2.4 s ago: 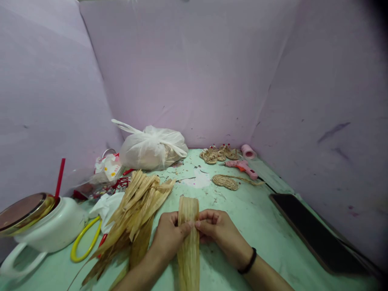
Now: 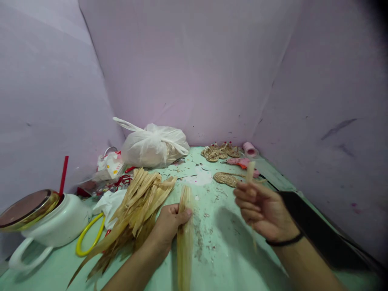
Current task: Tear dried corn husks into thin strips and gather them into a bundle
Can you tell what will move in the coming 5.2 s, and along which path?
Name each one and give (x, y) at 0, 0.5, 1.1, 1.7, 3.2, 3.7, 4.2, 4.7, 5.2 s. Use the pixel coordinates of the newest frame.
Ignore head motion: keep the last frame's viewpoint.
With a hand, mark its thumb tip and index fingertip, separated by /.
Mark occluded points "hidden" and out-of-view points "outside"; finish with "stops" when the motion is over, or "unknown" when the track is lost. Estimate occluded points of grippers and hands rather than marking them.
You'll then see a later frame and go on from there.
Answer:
dried corn husk: (185, 236) (195, 238) (193, 239) (189, 235) (197, 236) (195, 234) (190, 228) (195, 236) (198, 238)
bundle of thin husk strips: (251, 198) (210, 210) (205, 211) (212, 210) (210, 213) (204, 210) (275, 189) (219, 215) (215, 219)
left hand: (195, 210)/(191, 217) (201, 221)/(196, 229) (198, 222)/(197, 227) (197, 216)/(196, 219) (196, 227)/(195, 230) (200, 221)/(195, 229) (197, 218)/(190, 226) (203, 231)/(205, 214) (200, 221)/(194, 229)
right hand: (243, 184)/(248, 194) (195, 216)/(201, 220) (196, 221)/(206, 227) (207, 205)/(204, 211) (193, 222)/(197, 230) (197, 219)/(197, 225) (284, 172)/(287, 185) (199, 210)/(203, 217) (196, 225)/(205, 229)

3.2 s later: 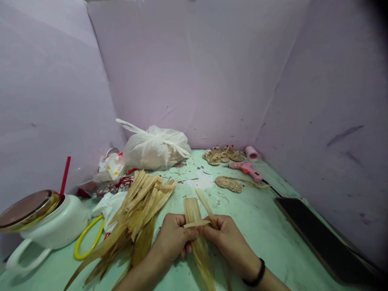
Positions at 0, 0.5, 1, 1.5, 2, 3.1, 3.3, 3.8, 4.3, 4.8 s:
dried corn husk: (199, 242) (197, 240) (192, 234) (197, 242) (200, 244) (186, 233) (193, 240) (198, 247) (198, 247) (199, 250)
bundle of thin husk strips: (212, 218) (207, 216) (280, 196) (222, 221) (217, 225) (232, 220) (235, 218) (219, 227) (218, 228) (215, 228)
left hand: (197, 233)/(197, 237) (202, 227)/(197, 235) (199, 224)/(191, 231) (206, 238)/(207, 220) (202, 227)/(196, 235) (189, 212)/(185, 217) (199, 227)/(198, 217) (195, 238)/(197, 240) (197, 237)/(196, 241) (200, 232)/(199, 239)
right hand: (195, 228)/(199, 236) (199, 225)/(200, 231) (290, 179)/(294, 192) (201, 215)/(205, 222) (198, 231)/(207, 236) unknown

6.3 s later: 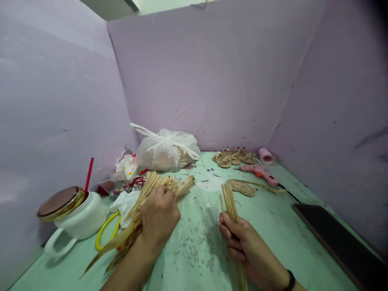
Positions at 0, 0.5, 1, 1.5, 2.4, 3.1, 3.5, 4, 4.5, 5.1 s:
bundle of thin husk strips: (234, 222) (239, 227) (233, 228) (235, 227) (230, 221) (271, 204) (233, 218) (226, 223) (229, 228) (231, 227)
wide dried corn husk: (170, 196) (212, 236) (207, 242) (209, 243) (204, 233) (192, 221) (199, 230) (203, 237) (205, 246) (208, 246)
left hand: (174, 195)/(176, 200) (215, 230)/(208, 227) (213, 222)/(217, 228) (218, 226)/(219, 233) (214, 226)/(213, 230) (199, 211)/(197, 212) (209, 221)/(208, 224) (215, 232)/(213, 236) (217, 236)/(216, 241) (217, 231)/(220, 234)
right hand: (220, 212)/(223, 226) (222, 211)/(222, 212) (214, 223)/(219, 221) (216, 216)/(227, 236) (213, 231)/(220, 237) (261, 199)/(260, 203) (226, 228)/(223, 223) (207, 231)/(214, 239) (210, 234)/(212, 240) (218, 231)/(224, 240)

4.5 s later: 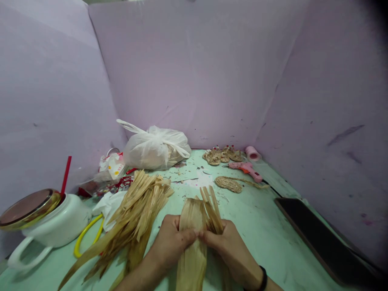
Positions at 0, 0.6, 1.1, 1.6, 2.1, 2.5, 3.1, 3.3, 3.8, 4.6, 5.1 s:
bundle of thin husk strips: (216, 225) (218, 224) (261, 223) (218, 225) (215, 226) (218, 226) (227, 227) (261, 216) (219, 222) stops
wide dried corn husk: (192, 244) (195, 244) (186, 230) (192, 244) (196, 249) (199, 245) (191, 229) (180, 216) (196, 238) (201, 243) (198, 244)
left hand: (204, 234)/(203, 239) (204, 229)/(207, 231) (189, 215)/(185, 217) (206, 231)/(203, 223) (209, 233)/(206, 238) (204, 230)/(202, 229) (190, 215)/(186, 220) (182, 208)/(177, 215) (200, 223)/(195, 228) (201, 229)/(199, 241) (198, 228)/(197, 238)
right hand: (197, 232)/(199, 238) (205, 229)/(211, 237) (257, 200)/(263, 208) (199, 223)/(207, 230) (200, 234)/(209, 241) (205, 225)/(210, 234) (215, 215)/(214, 222) (262, 203)/(269, 208) (196, 222)/(200, 226) (205, 232)/(208, 234) (200, 229)/(208, 236)

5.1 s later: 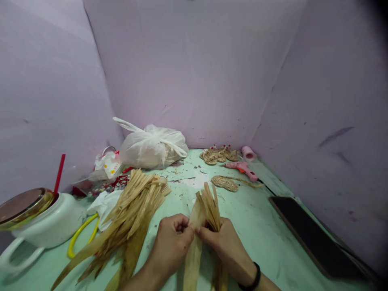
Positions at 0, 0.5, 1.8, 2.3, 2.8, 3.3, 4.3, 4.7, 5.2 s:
bundle of thin husk strips: (214, 222) (212, 222) (287, 207) (219, 226) (211, 225) (215, 225) (234, 220) (211, 233) (210, 227)
wide dried corn husk: (194, 242) (196, 243) (180, 217) (190, 239) (195, 241) (195, 250) (197, 244) (198, 241) (192, 234)
left hand: (195, 227)/(193, 237) (194, 229)/(188, 243) (183, 212)/(180, 223) (196, 226)/(199, 227) (192, 235)/(193, 243) (198, 228)/(195, 234) unknown
right hand: (196, 228)/(205, 234) (199, 231)/(207, 236) (292, 199)/(298, 204) (197, 219)/(205, 233) (198, 234)/(205, 237) (199, 230)/(206, 237) (219, 209)/(215, 206) (194, 220)/(190, 235) (196, 245)/(192, 247)

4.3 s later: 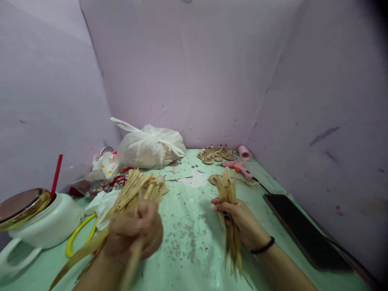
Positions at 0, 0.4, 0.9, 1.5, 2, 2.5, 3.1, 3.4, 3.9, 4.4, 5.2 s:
bundle of thin husk strips: (229, 217) (207, 229) (206, 224) (213, 220) (218, 220) (223, 219) (219, 225) (219, 229) (213, 232) (219, 228) (228, 220)
wide dried corn husk: (194, 240) (195, 238) (189, 231) (196, 222) hidden hidden hidden hidden hidden hidden hidden
narrow corn husk piece: hidden hidden hidden hidden hidden hidden (181, 242) (178, 230) (194, 235) (202, 215) (206, 243)
right hand: (215, 206)/(212, 204) (191, 217)/(187, 232) (193, 240)/(188, 243) (193, 227)/(202, 233) (195, 215)/(210, 232) (204, 203)/(208, 229) (204, 207)/(197, 210) (203, 212)/(199, 219) (196, 215)/(194, 219) (204, 211)/(204, 216) (209, 204)/(209, 212)

